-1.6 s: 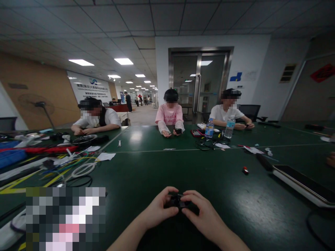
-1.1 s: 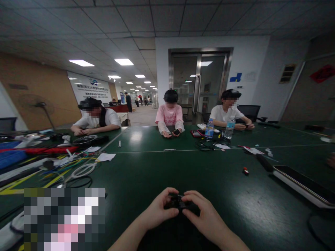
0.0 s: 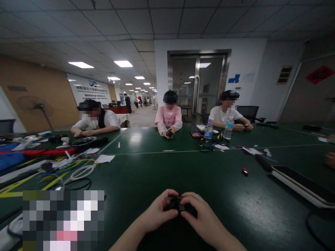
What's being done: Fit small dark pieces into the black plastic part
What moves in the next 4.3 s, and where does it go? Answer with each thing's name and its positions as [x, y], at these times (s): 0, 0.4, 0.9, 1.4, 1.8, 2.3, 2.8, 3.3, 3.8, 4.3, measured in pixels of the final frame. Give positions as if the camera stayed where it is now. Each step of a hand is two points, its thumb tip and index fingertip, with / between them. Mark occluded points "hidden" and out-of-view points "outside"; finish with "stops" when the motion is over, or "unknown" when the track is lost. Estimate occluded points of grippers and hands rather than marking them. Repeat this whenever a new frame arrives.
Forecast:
small dark piece: [182, 207] [204, 181] [211, 179] [212, 181] [210, 182] [208, 182] [203, 185] [194, 191] [183, 201] [182, 207]
right hand: [185, 213]/[181, 207] [204, 185]/[204, 180] [213, 182]/[212, 177] [214, 182]/[212, 176] [213, 183]/[210, 176] [211, 185]/[209, 178] [205, 188]/[204, 181] [195, 196]/[195, 186] [185, 208]/[183, 199] [186, 214]/[182, 207]

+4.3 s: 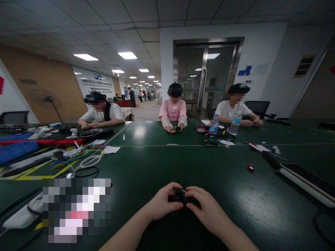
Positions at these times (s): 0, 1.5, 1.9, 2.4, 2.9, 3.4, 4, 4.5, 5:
left hand: [182, 208]/[183, 191] [174, 201]/[177, 188] [175, 204]/[177, 189] [176, 208]/[178, 188] [176, 206]/[178, 191] stops
right hand: [189, 204]/[185, 198] [190, 204]/[185, 190] [190, 205]/[183, 192] [188, 207]/[182, 198] [188, 205]/[183, 199] [186, 205]/[182, 200] [186, 205]/[183, 200] [185, 206]/[182, 200] [188, 200]/[185, 194]

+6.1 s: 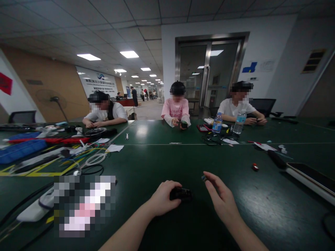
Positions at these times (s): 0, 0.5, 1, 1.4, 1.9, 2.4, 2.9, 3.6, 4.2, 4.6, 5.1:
small dark piece: [204, 178] [209, 177] [213, 176] [214, 176] [212, 176] [209, 176] [210, 175] [207, 179] [195, 184] [187, 193] hidden
right hand: [206, 181]/[203, 172] [211, 177]/[208, 172] [216, 175]/[211, 170] [217, 175]/[211, 171] [214, 176]/[210, 171] [212, 176]/[209, 171] [213, 176]/[209, 172] [210, 179]/[205, 175] [195, 187]/[194, 181] [189, 197]/[186, 191] [188, 199]/[182, 193]

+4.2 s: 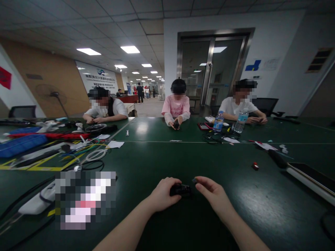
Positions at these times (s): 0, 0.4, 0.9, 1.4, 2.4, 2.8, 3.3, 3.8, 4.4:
small dark piece: [195, 181] [187, 190] hidden hidden hidden hidden [184, 187] stops
left hand: [179, 198]/[182, 184] [180, 198]/[182, 184] [179, 198]/[182, 184] [179, 197]/[182, 183] [180, 197]/[182, 183] [181, 196]/[183, 184] [179, 190]/[181, 181] [181, 192]/[182, 182] [181, 195]/[183, 184]
right hand: [195, 185]/[194, 178] [189, 194]/[186, 188] [187, 196]/[182, 190] [188, 197]/[181, 188] [189, 197]/[182, 190] [189, 197]/[183, 191] [191, 194]/[187, 180] [191, 192]/[185, 185] [191, 193]/[184, 184]

